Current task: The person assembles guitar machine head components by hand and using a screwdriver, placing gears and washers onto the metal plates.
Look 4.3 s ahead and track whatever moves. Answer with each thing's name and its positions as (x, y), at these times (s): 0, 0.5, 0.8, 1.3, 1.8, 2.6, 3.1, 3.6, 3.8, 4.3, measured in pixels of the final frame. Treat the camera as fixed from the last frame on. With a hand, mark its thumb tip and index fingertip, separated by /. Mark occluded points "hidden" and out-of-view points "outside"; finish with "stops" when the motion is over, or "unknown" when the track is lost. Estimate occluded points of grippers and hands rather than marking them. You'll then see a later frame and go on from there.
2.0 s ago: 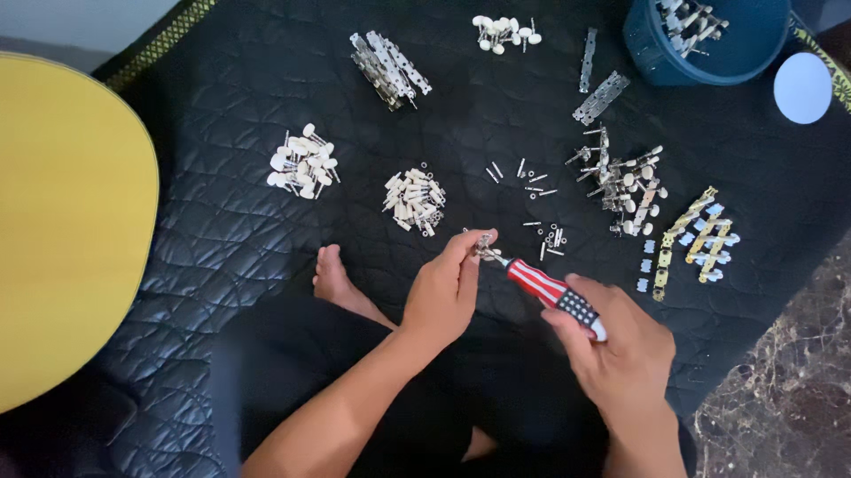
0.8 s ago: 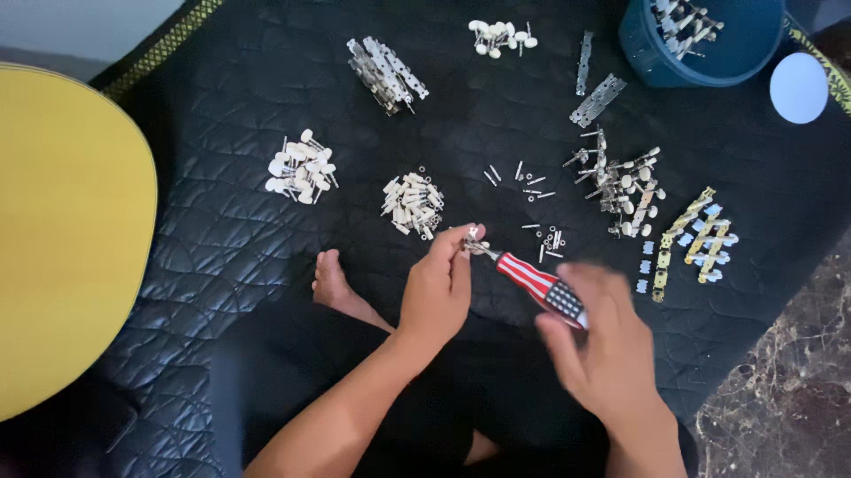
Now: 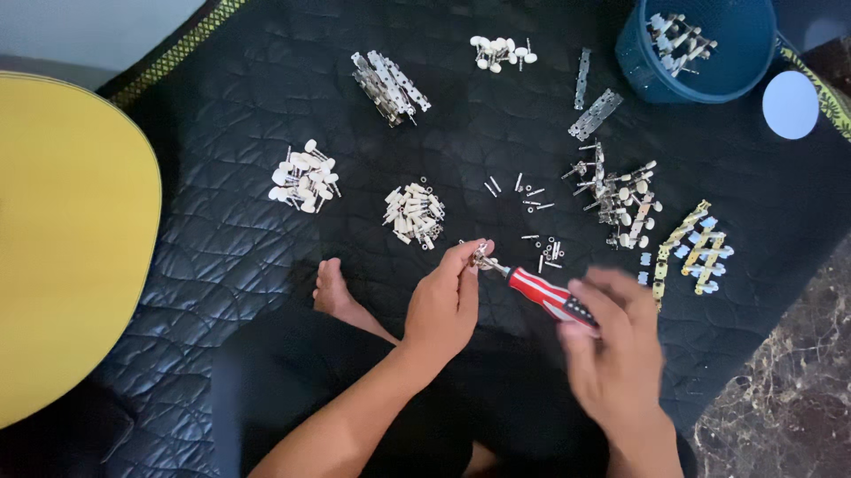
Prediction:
American flag screwdriver: (545, 295) (547, 290) (536, 295) (545, 295) (544, 301) (539, 304) (545, 296) (533, 308) (539, 297) (535, 292)
silver machine head plate assembly: (480, 258) (480, 254) (474, 253) (477, 256) (476, 252) (472, 252) (472, 250) (471, 249) (471, 253) (465, 244)
left hand: (472, 269)/(483, 239) (471, 266)/(483, 241) (467, 265)/(480, 242) (468, 269)/(481, 239) (466, 267)/(466, 232) (462, 265)/(470, 241) (462, 264)/(468, 240) (462, 263)/(469, 235) (460, 266)/(468, 238) (457, 260)/(462, 234)
right hand: (576, 322)/(579, 290) (555, 327)/(567, 276) (546, 329)/(560, 273) (555, 320)/(567, 280) (550, 321)/(573, 290) (550, 328)/(571, 288) (546, 335)/(592, 282) (533, 339)/(577, 299) (569, 312)/(570, 281) (533, 333)/(574, 276)

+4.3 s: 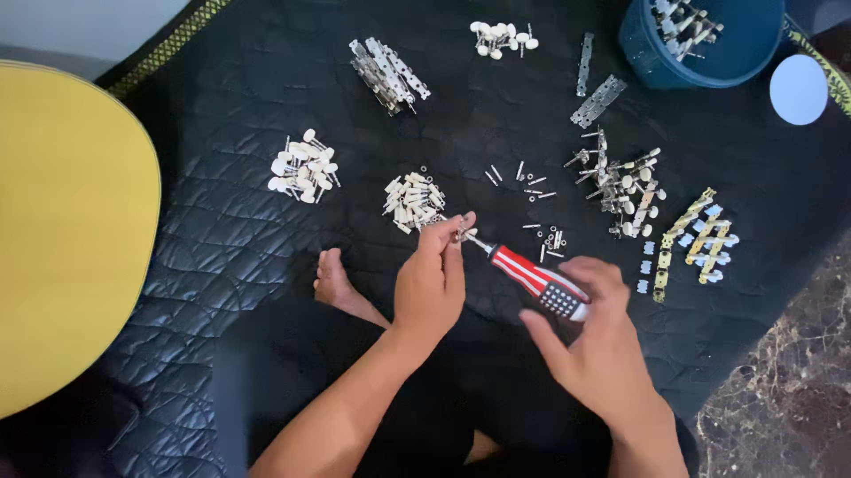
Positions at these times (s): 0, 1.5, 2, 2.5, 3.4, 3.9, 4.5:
American flag screwdriver: (535, 279) (572, 247) (500, 266) stops
silver machine head plate assembly: (464, 232) (462, 185) (493, 162) (504, 163) (502, 158) (515, 165) (517, 174)
left hand: (456, 248)/(461, 222) (459, 200)/(463, 181) (485, 174)/(494, 154) (494, 166)/(507, 149) (495, 175)/(495, 160) (500, 186)/(513, 175) (499, 191)/(512, 182)
right hand: (532, 320)/(574, 263) (573, 264)/(572, 246) (518, 244)/(520, 235) (552, 244)/(555, 233) (564, 228)/(545, 222) (533, 230)/(537, 228) (543, 211)/(539, 207)

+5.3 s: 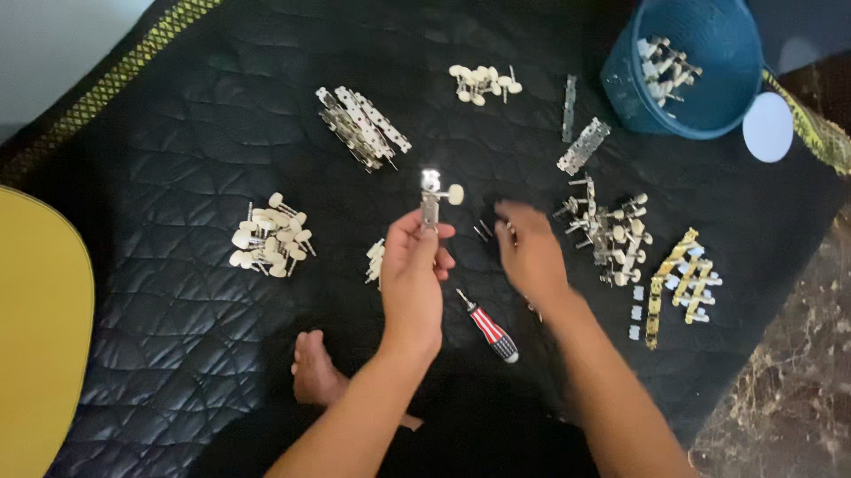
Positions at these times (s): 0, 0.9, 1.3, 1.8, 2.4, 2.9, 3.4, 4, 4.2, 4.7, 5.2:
silver machine head plate assembly: (429, 204) (493, 232) (552, 291) (557, 302) (551, 306) (548, 300) (559, 304) (557, 310) (553, 316) (556, 320) (541, 293)
cream tuning key with metal shaft: hidden (555, 290) (557, 333) (547, 328) (542, 327) (538, 327) (554, 323) (553, 331) (545, 338) (546, 337) (533, 319)
left hand: (428, 234)/(430, 217) (474, 257)/(485, 241) (525, 308)/(544, 298) (528, 311)/(551, 305) (529, 319)/(548, 310) (529, 311)/(541, 318) (536, 325)/(561, 300) (540, 325)/(543, 325) (532, 327)/(527, 328) (536, 344)/(531, 332) (523, 314)/(522, 314)
right hand: (498, 224)/(495, 208) (542, 294)/(543, 283) (560, 342)/(565, 328) (551, 339)/(546, 321) (547, 340)/(539, 322) (536, 342)/(543, 329) (551, 332)/(554, 323) (552, 342)/(554, 326) (542, 347)/(545, 333) (542, 344)/(544, 338) (555, 319)/(557, 298)

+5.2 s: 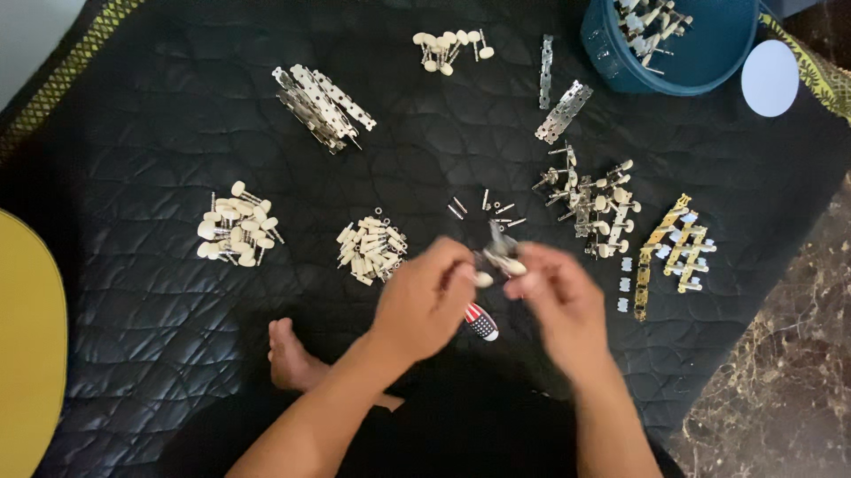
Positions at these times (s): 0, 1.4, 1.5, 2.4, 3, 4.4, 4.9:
silver machine head plate assembly: (493, 254) (423, 180) (445, 202) (495, 255) (497, 260) (457, 215) (457, 216)
cream tuning key with metal shaft: (481, 279) (434, 218) (450, 239) (491, 291) (493, 296) (463, 247) (462, 248)
left hand: (470, 275)/(471, 275) (409, 216)/(421, 219) (426, 227)/(440, 230) (470, 268)/(496, 246) (477, 273)/(508, 252) (459, 248)/(484, 234) (459, 252)/(480, 235)
right hand: (511, 280)/(514, 258) (523, 271)/(525, 255) (518, 258)/(518, 244) (492, 273)/(492, 268) (499, 277)/(503, 274) (546, 252)/(540, 245) (529, 277)/(523, 266)

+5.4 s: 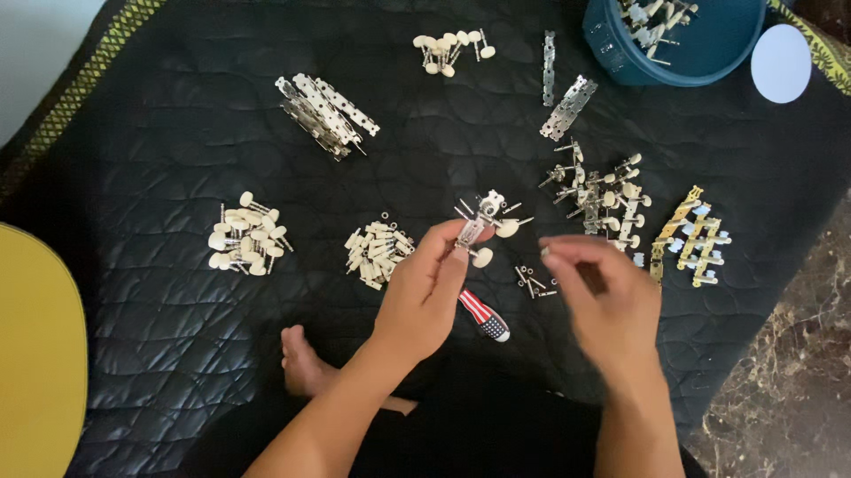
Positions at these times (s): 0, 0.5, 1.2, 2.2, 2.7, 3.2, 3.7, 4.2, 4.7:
silver machine head plate assembly: (476, 224) (516, 251) (527, 266) (533, 273) (542, 284) (541, 283) (534, 275) (486, 221) (482, 220)
cream tuning key with metal shaft: (480, 256) hidden hidden hidden hidden (531, 306) (510, 280) (489, 252) (487, 251)
small metal gear: (545, 251) (497, 269) hidden hidden hidden (523, 294) (499, 266) (475, 237) (472, 236)
left hand: (468, 258)/(486, 236) (491, 283)/(511, 243) (496, 294)/(518, 247) (505, 305)/(524, 273) (509, 311)/(534, 278) (508, 306)/(533, 278) (507, 303)/(527, 273) (466, 250)/(485, 225) (463, 255)/(483, 228)
right hand: (545, 254)/(549, 244) (514, 278)/(507, 269) (522, 280)/(582, 251) (518, 292)/(530, 234) (522, 299)/(525, 259) (538, 296)/(523, 257) (518, 292)/(516, 256) (532, 244)/(528, 232) (540, 259)/(537, 254)

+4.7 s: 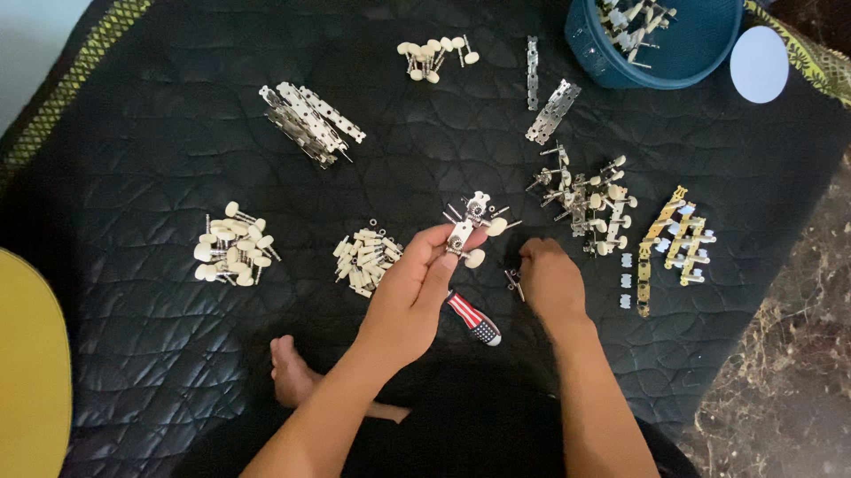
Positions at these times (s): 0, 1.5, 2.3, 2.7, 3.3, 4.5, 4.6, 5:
silver machine head plate assembly: (465, 227) (508, 259) (520, 278) (518, 282) (518, 279) (510, 278) (510, 275) (479, 247)
cream tuning key with metal shaft: (472, 258) hidden hidden hidden hidden (513, 295) (512, 293) (486, 275)
small metal gear: (456, 243) (490, 276) (503, 289) (504, 292) (501, 289) (497, 287) (497, 285) (470, 264)
left hand: (448, 263)/(467, 234) (481, 291)/(496, 262) (492, 305)/(513, 277) (493, 308)/(513, 281) (489, 305)/(512, 277) (486, 302)/(504, 271) (486, 299)/(501, 276) (466, 274)/(482, 248)
right hand: (528, 262)/(526, 257) (504, 287)/(498, 287) (507, 299)/(510, 239) (508, 299)/(497, 269) (504, 299)/(500, 280) (501, 298)/(496, 252) (496, 298)/(500, 239) (477, 285)/(475, 267)

